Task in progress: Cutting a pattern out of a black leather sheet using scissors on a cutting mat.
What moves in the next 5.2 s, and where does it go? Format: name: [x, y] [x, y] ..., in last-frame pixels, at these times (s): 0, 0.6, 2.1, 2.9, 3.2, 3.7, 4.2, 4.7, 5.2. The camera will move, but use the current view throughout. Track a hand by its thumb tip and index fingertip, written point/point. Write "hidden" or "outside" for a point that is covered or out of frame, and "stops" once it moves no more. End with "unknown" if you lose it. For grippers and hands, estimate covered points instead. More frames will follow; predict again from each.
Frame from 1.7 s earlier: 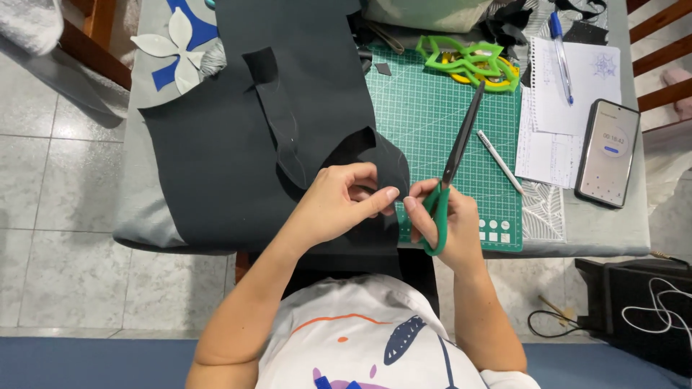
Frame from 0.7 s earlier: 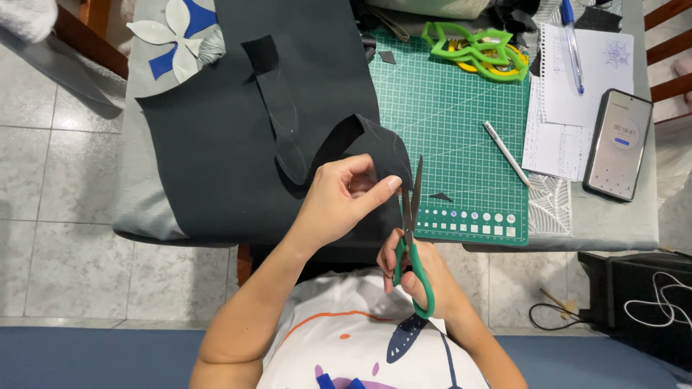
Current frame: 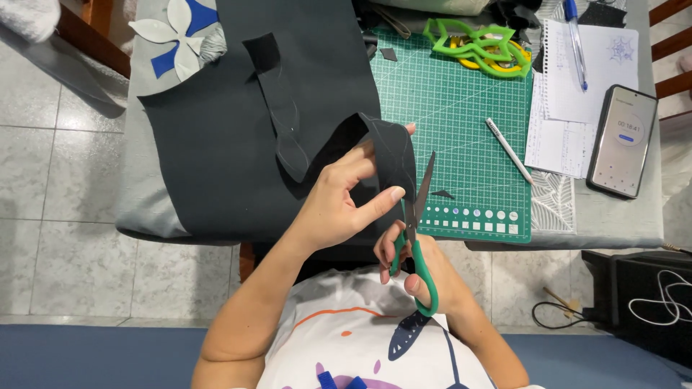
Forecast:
long black leather strip: [335, 139] [336, 141] [341, 134] [344, 134] [344, 136] [351, 136] [349, 138] [350, 132] [347, 137]
left hand: [407, 190]/[411, 170] [411, 194]/[415, 172] [393, 201]/[384, 152] [390, 210]/[388, 150] [389, 213]/[391, 149] [390, 212]/[398, 141] [388, 214]/[397, 143] [385, 198]/[394, 135] [400, 208]/[392, 142]
right hand: [413, 292]/[385, 259] [414, 288]/[389, 262] [412, 295]/[399, 276] [414, 303]/[407, 277] [408, 297]/[414, 280] [409, 301]/[404, 270] [404, 296]/[415, 275] [402, 289]/[412, 276] [413, 292]/[398, 274]

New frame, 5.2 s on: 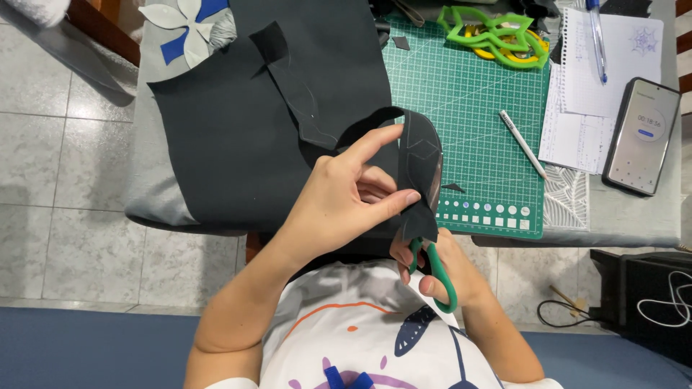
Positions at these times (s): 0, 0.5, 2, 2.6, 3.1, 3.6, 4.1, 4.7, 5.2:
green-handled scissors: [426, 236] [427, 238] [435, 227] stops
long black leather strip: [362, 123] [364, 122] [364, 122] [364, 123] [369, 117] [370, 118] [375, 106] [381, 102] [380, 104]
left hand: [415, 197]/[408, 129] [416, 197]/[405, 129] [419, 195]/[391, 145] [415, 198]/[390, 147] [418, 191]/[395, 153] [415, 190]/[394, 132] [419, 192]/[400, 150] [418, 197]/[402, 119] [416, 200]/[401, 115]
right hand: [426, 283]/[409, 265] [417, 274]/[412, 266] [422, 274]/[408, 258] [418, 272]/[410, 264] [424, 271]/[411, 255] [420, 272]/[420, 267] [430, 273]/[412, 274] [433, 275]/[414, 273] [427, 272]/[421, 275]

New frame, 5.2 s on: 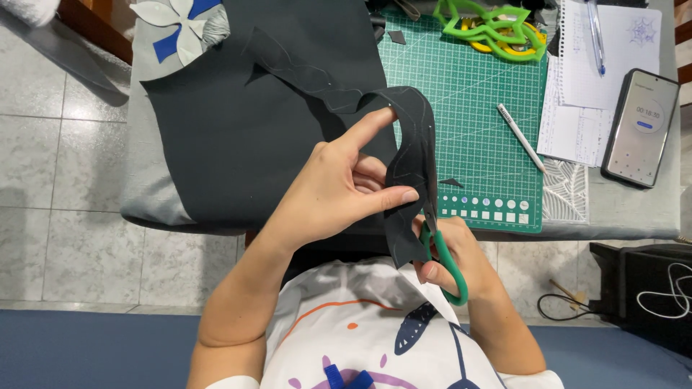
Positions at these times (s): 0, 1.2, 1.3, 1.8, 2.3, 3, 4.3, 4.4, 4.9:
green-handled scissors: [431, 219] [423, 202] [423, 201] [422, 201] [426, 203] [424, 201] [405, 206] stops
long black leather strip: [375, 98] [366, 132] [364, 131] [364, 134] [362, 132] [360, 134] [367, 146] stops
left hand: [413, 196]/[396, 110] [376, 167]/[377, 172] [374, 170]/[377, 173] [370, 168]/[371, 174] [372, 167]/[376, 174] [377, 174]/[380, 178] [392, 175]/[396, 192] [392, 176]/[397, 197] [392, 170]/[397, 189]
right hand: [425, 268]/[419, 271] [430, 259]/[429, 234] [430, 259]/[430, 235] [427, 256]/[429, 233] [426, 259]/[436, 235] [422, 255]/[438, 236] [396, 264]/[387, 247] [396, 260]/[386, 245] [386, 253]/[392, 249]

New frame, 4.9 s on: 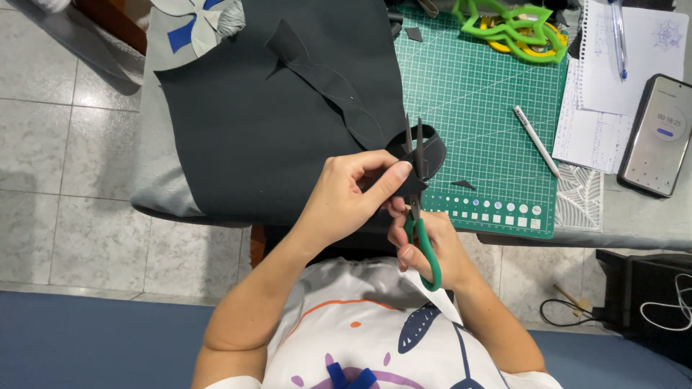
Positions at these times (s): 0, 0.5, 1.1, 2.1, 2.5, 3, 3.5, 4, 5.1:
green-handled scissors: [416, 207] [418, 203] [470, 156] [505, 136] [522, 169] [480, 212] [471, 214] [471, 220] [477, 220]
bow-shaped black leather piece: hidden hidden [400, 194] [429, 164] [460, 158] [474, 127] [483, 140] [487, 146] [494, 165]
left hand: [407, 169]/[411, 189] [407, 169]/[410, 191] [411, 200]/[409, 195] [426, 184]/[421, 170] [456, 169]/[449, 150] [464, 153]/[462, 150] [474, 169]/[472, 167] [479, 173]/[476, 172] [476, 181]/[477, 183]
right hand: [396, 252]/[401, 249] [394, 242]/[401, 244] [424, 183]/[427, 179] [485, 166]/[500, 150] [462, 185]/[485, 183] [475, 257]/[439, 231] [453, 259]/[432, 234] [447, 260]/[440, 249] [459, 274]/[444, 247]

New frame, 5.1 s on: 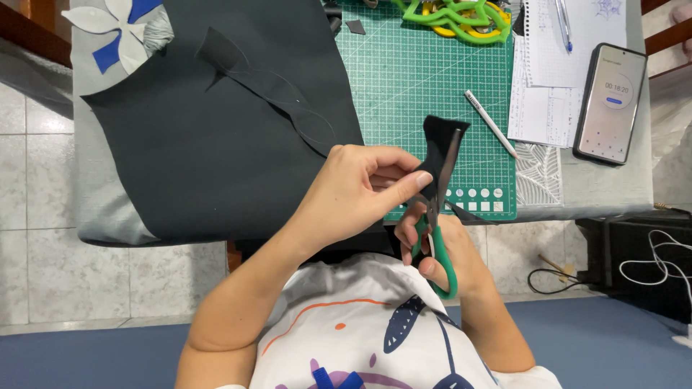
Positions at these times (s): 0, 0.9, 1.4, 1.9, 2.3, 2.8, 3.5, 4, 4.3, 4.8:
green-handled scissors: [435, 214] [436, 214] [438, 213] [438, 212] [434, 209] [433, 206] [433, 208] [429, 207] [431, 204] [438, 200]
bow-shaped black leather piece: [439, 159] [442, 173] [444, 170] [440, 175] [435, 180] [432, 178] [442, 185] [439, 186] [439, 185] [443, 191]
left hand: [422, 178]/[426, 178] [423, 184]/[427, 186] [424, 182]/[428, 185] [428, 168]/[428, 167] [423, 175]/[423, 175] [423, 173]/[422, 174] [428, 163]/[428, 161] [424, 169]/[423, 171] [420, 163]/[419, 162] [440, 171]/[436, 169]
right hand: [419, 273]/[408, 244] [425, 279]/[413, 245] [412, 263]/[417, 246] [412, 268]/[408, 246] [396, 262]/[403, 240] [397, 249]/[406, 240] [418, 266]/[401, 241] [417, 265]/[396, 238] [410, 256]/[402, 244] [418, 258]/[406, 231]

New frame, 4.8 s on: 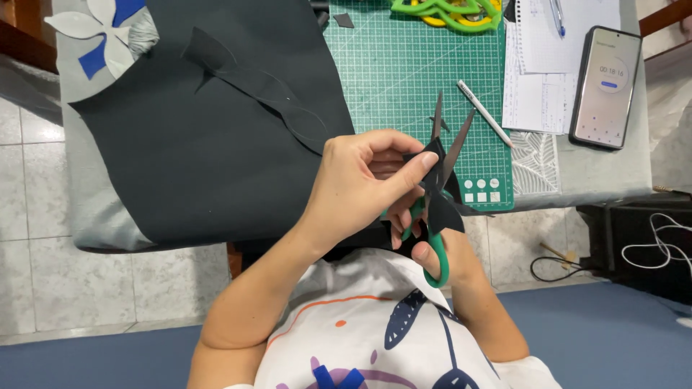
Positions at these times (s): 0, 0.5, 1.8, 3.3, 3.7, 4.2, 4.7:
green-handled scissors: [432, 196] [439, 199] [525, 136] [447, 168] [457, 173] [450, 169] [409, 258]
long black leather strip: [319, 142] [319, 142] [319, 142] [319, 139] [320, 145] [305, 147] [299, 134]
bow-shaped black leather piece: [436, 187] [432, 188] [412, 91] [403, 46] stops
narrow black leather offcut: [454, 189] hidden [441, 126] stops
left hand: [432, 168]/[428, 165] [430, 161]/[426, 157] [420, 63]/[418, 66] [393, 248]/[398, 203] [402, 241]/[403, 215] [376, 201]/[359, 158] [377, 176]/[357, 130]
right hand: [414, 255]/[402, 228] [413, 255]/[418, 243] [490, 153]/[499, 170] [426, 211]/[439, 196] [426, 216]/[446, 205] [397, 209]/[429, 201] [405, 307]/[394, 292]

